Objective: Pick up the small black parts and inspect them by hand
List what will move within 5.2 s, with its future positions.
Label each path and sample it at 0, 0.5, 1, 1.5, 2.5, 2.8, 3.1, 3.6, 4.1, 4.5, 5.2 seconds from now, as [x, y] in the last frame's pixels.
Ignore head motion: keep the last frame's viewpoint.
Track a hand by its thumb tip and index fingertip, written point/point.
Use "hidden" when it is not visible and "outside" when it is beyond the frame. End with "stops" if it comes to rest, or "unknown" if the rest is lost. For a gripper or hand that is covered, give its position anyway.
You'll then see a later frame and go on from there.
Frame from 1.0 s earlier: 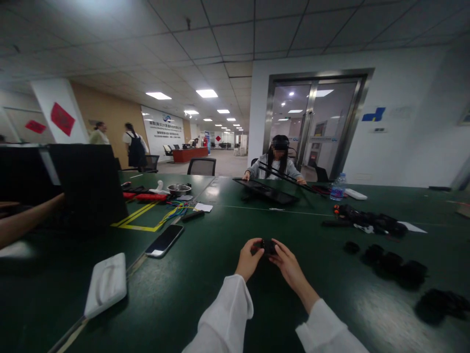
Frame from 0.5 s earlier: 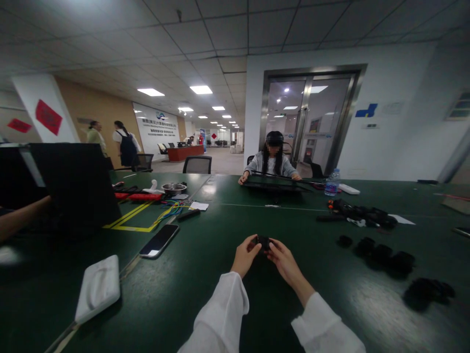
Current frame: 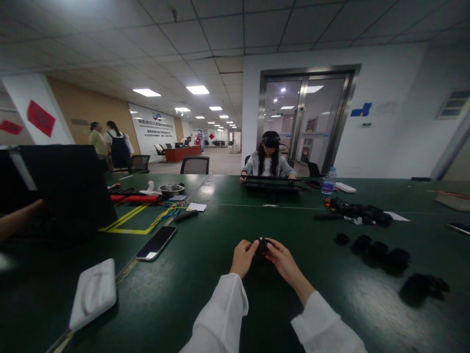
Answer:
left hand: [257, 242]/[257, 252] [258, 252]/[257, 236] [255, 242]/[255, 238] [258, 252]/[258, 235] [263, 255]/[258, 233] [259, 253]/[262, 237] [261, 248]/[259, 243] [253, 240]/[257, 253] [260, 251]/[261, 237] [257, 242]/[257, 251] [259, 253]/[262, 237]

